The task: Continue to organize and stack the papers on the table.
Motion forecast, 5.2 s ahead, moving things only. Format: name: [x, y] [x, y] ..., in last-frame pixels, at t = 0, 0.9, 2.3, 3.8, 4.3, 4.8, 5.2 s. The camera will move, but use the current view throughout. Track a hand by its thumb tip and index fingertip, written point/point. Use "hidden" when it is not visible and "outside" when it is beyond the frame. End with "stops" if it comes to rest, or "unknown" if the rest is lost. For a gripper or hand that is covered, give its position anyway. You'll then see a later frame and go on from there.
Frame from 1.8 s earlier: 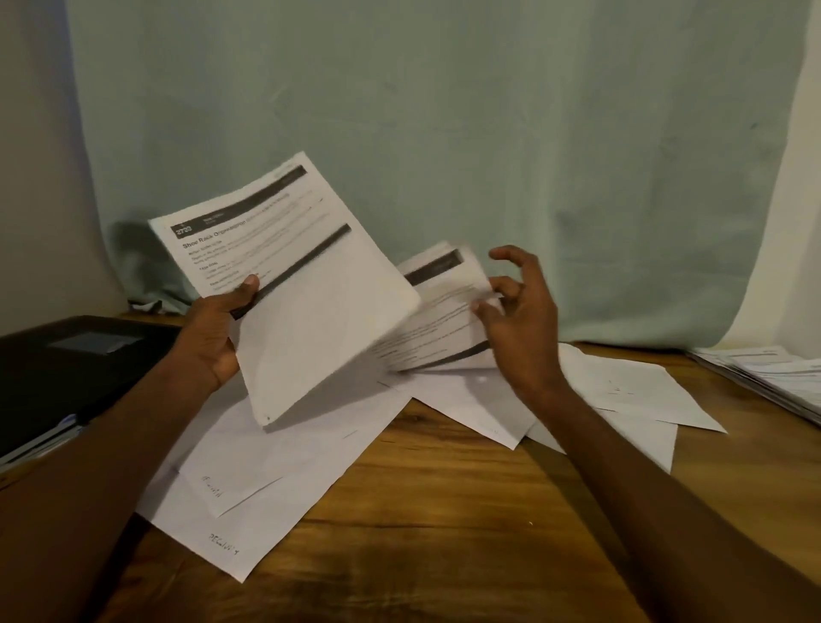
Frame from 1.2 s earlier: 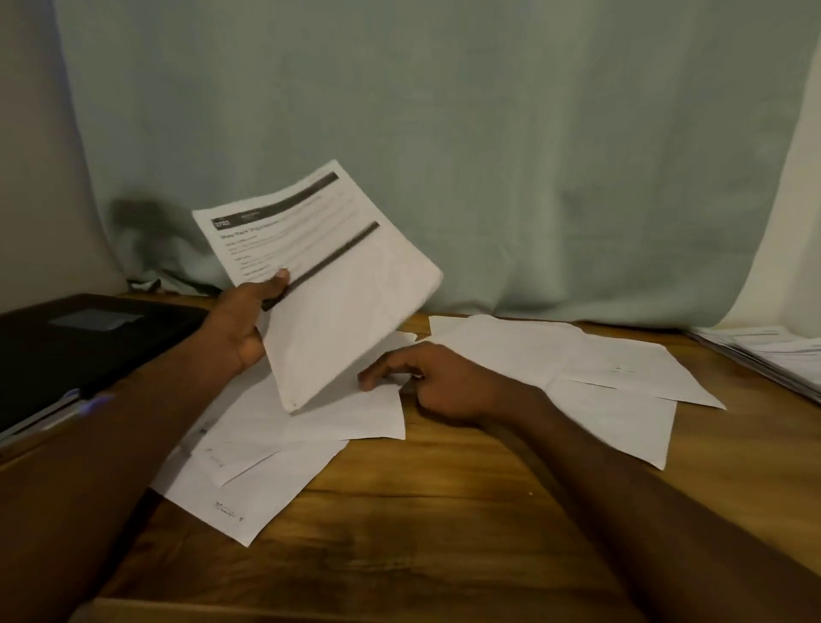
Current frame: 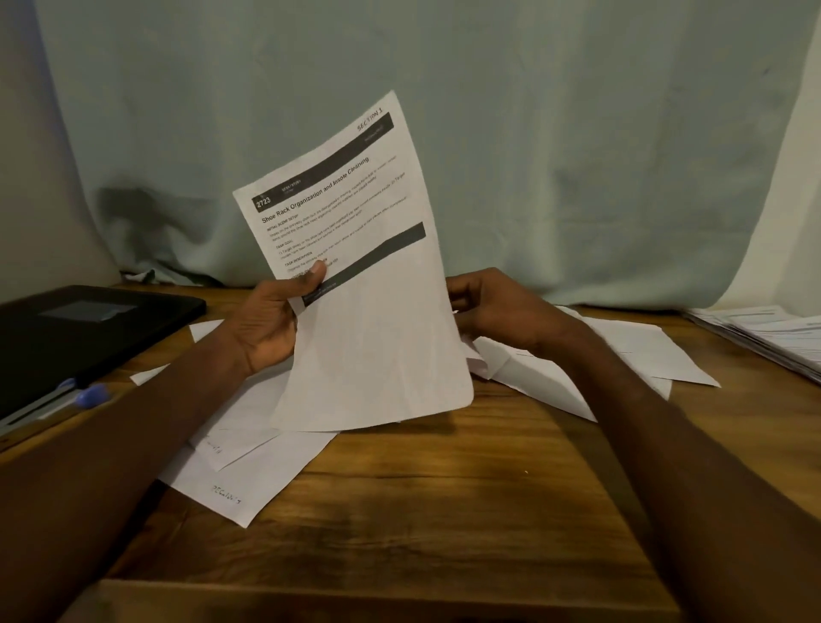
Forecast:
stack of printed papers with Shoe Rack title page: [359, 276] [310, 245] [377, 314] [331, 313] [331, 277] [314, 270] [313, 277]
printed sheet with gray header: [477, 357] [471, 223] [476, 332] hidden hidden hidden hidden
printed sheet with black bars: hidden [502, 337] [502, 337] [489, 336] [512, 237] [510, 257] [516, 272]
left hand: [327, 272]/[336, 244] [290, 254]/[291, 233] [348, 285]/[340, 266] [303, 291]/[290, 272] [301, 266]/[297, 244] [285, 264]/[281, 244] [282, 269]/[275, 249]
right hand: [436, 328]/[423, 304] [483, 252]/[481, 245] [469, 248]/[434, 267] [470, 354]/[475, 338] [546, 237]/[569, 204] [563, 249]/[550, 252] [541, 284]/[540, 273]

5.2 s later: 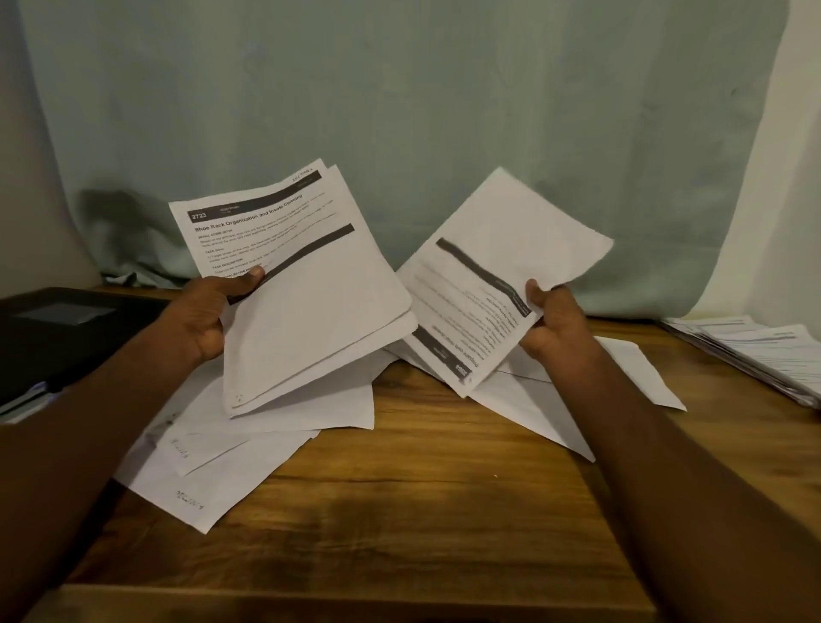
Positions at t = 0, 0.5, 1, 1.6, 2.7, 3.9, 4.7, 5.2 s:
stack of printed papers with Shoe Rack title page: [295, 283] [291, 276] [293, 264] [348, 284] [261, 255] [347, 291] [383, 277] [380, 253]
printed sheet with black bars: [494, 280] [515, 244] [524, 236] [466, 219] [426, 282] [454, 307] [497, 203] hidden
left hand: [263, 275]/[257, 254] [261, 273]/[256, 252] [262, 265]/[258, 243] [311, 272]/[311, 249] [232, 248]/[238, 231] [306, 281]/[298, 251] [341, 289]/[345, 266] [342, 286]/[335, 261]
right hand: [518, 292]/[518, 281] [537, 278]/[531, 280] [534, 276]/[526, 272] [448, 276]/[434, 279] [469, 241]/[468, 223] [441, 262]/[428, 257] [450, 243]/[449, 227] [404, 303]/[419, 284]

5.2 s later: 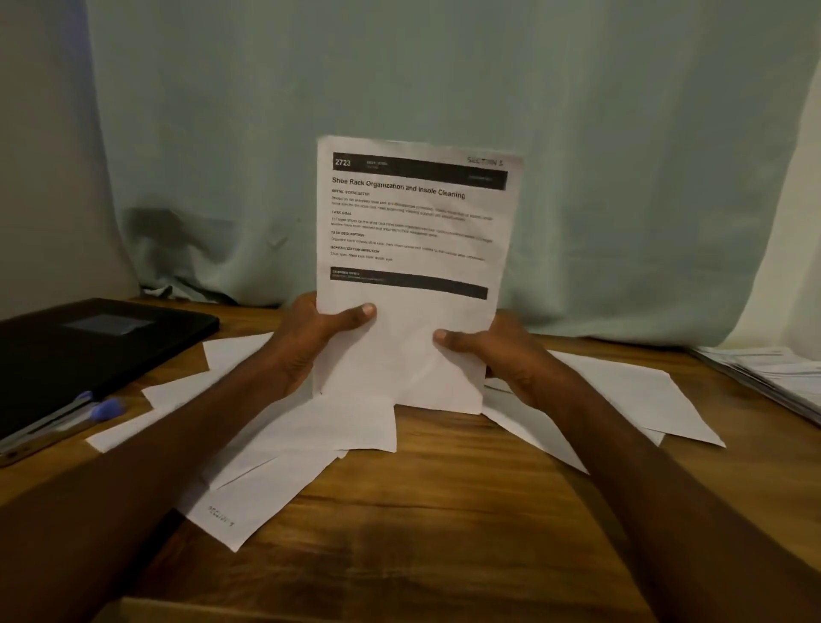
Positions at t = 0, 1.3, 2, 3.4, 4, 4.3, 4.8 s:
stack of printed papers with Shoe Rack title page: [410, 276] [351, 280] [313, 269] [351, 266] [362, 265] [372, 265] [377, 266]
printed sheet with gray header: [622, 392] [517, 310] [492, 345] [494, 427] [500, 396] [488, 366] [483, 358]
left hand: [373, 308]/[367, 283] [337, 311]/[331, 293] [312, 299]/[311, 285] [338, 301]/[336, 282] [345, 304]/[343, 281] [351, 304]/[351, 281] [351, 304]/[350, 281]
right hand: [433, 326]/[447, 307] [536, 308]/[529, 294] [548, 348]/[562, 342] [489, 326]/[502, 323] [524, 289]/[536, 288] [556, 275]/[564, 276] [554, 278]/[562, 276]

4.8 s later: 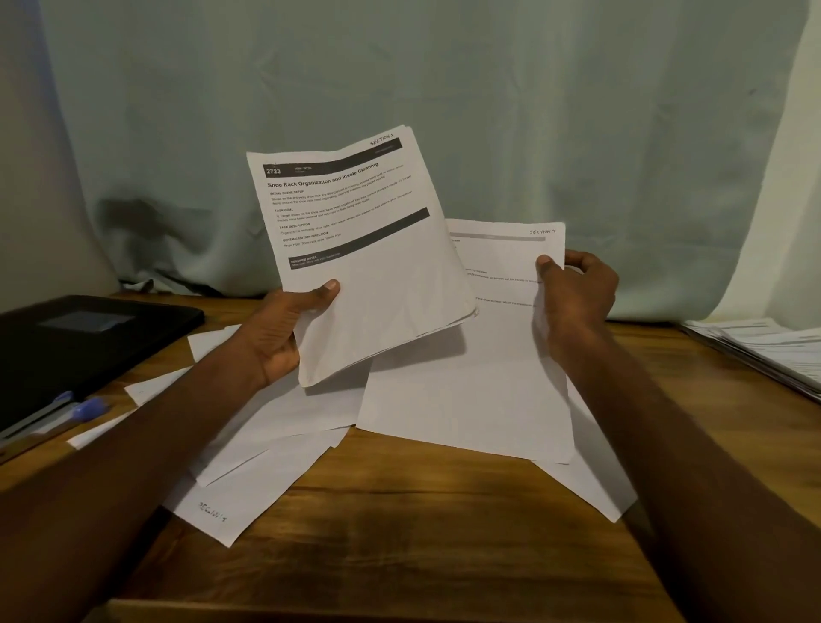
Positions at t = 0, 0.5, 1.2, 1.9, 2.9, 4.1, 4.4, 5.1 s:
stack of printed papers with Shoe Rack title page: [363, 251] [389, 267] [422, 297] [400, 249] [323, 257] [324, 227] [315, 223] [330, 230]
printed sheet with gray header: [475, 340] [490, 334] [515, 349] hidden hidden hidden hidden hidden
creased Family Photo Wall sheet: [590, 462] [590, 462] [590, 462] [590, 462] [531, 414] [497, 281] [490, 283] [490, 249]
left hand: [338, 291]/[336, 267] [355, 300]/[353, 281] [387, 313]/[380, 298] [372, 290]/[356, 264] [312, 287]/[298, 276] [316, 272]/[317, 244] stops
right hand: [544, 257]/[551, 255] [537, 247]/[536, 250] [517, 236]/[502, 243] [448, 272]/[453, 256] [425, 393]/[441, 349] [542, 233]/[514, 233] [538, 237]/[516, 233] [529, 226]/[527, 214]

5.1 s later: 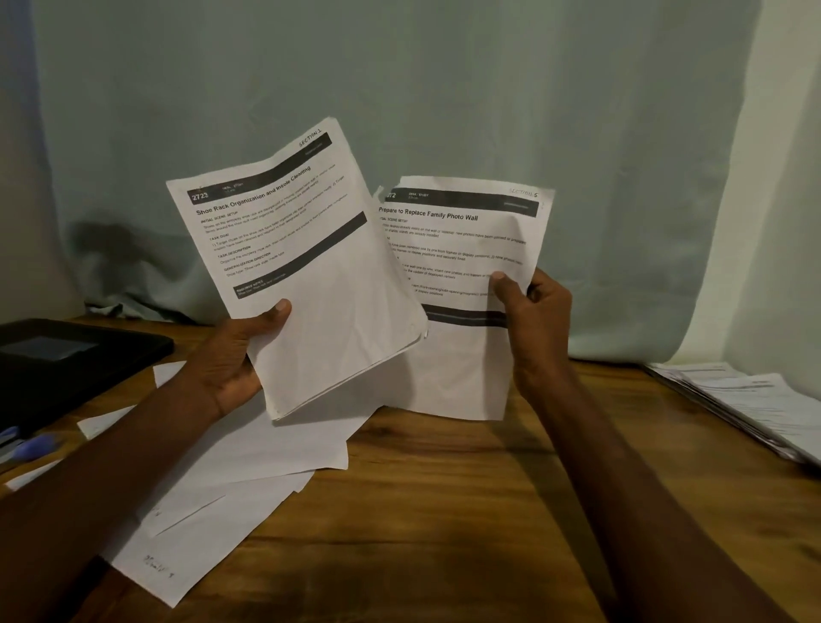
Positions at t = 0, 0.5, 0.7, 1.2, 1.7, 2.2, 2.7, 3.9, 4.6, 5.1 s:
stack of printed papers with Shoe Rack title page: [308, 267] [324, 275] [328, 275] [285, 261] [240, 254] [170, 263] [205, 241] [278, 255] [336, 297] [332, 306]
printed sheet with black bars: [282, 437] [282, 437] [282, 437] [282, 437] [282, 437] [282, 437] [271, 388] [421, 358] [421, 468] [422, 470]
creased Family Photo Wall sheet: [459, 298] [476, 304] [477, 300] [502, 266] [532, 401] [564, 421] stops
left hand: [287, 308]/[290, 279] [296, 317]/[294, 286] [298, 317]/[292, 284] [270, 305]/[261, 286] [231, 288]/[236, 283] [168, 289]/[135, 295] [205, 287]/[211, 274] [255, 292]/[257, 270] [301, 324]/[295, 293] [295, 325]/[288, 298]
right hand: [499, 273]/[497, 262] [507, 275]/[548, 234] [509, 272]/[530, 242] [508, 290]/[503, 254] [421, 392]/[442, 377] [277, 474]/[274, 428] [370, 372]/[357, 364] [502, 298]/[515, 277] [450, 305]/[452, 313] [458, 305]/[458, 306]

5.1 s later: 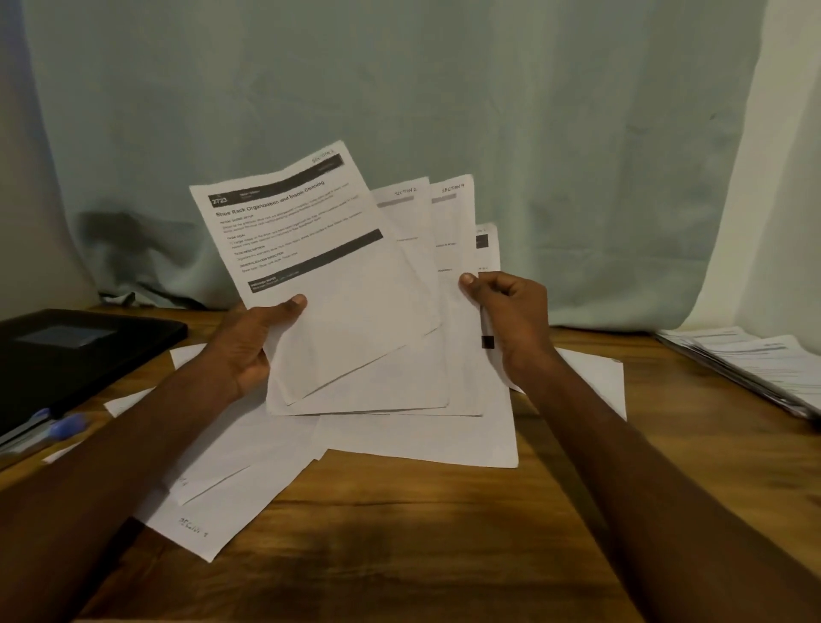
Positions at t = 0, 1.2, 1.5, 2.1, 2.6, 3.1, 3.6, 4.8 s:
stack of printed papers with Shoe Rack title page: [340, 283] [377, 293] [359, 308] [329, 300] [319, 273] [330, 279] [321, 292] [319, 292]
creased Family Photo Wall sheet: [584, 379] [584, 379] [584, 379] [528, 371] [486, 296] [459, 327] [372, 380] [434, 424]
left hand: [305, 303]/[297, 277] [332, 303]/[331, 274] [330, 323]/[323, 299] [304, 319]/[299, 298] [301, 300]/[301, 274] [310, 306]/[308, 279] [305, 308]/[297, 289] [301, 312]/[301, 288]
right hand: [466, 277]/[465, 278] [428, 289]/[432, 272] [452, 289]/[451, 292] [455, 377]/[478, 370] [504, 280]/[533, 237] [564, 258]/[548, 272] [402, 358]/[408, 329] [427, 353]/[440, 356]

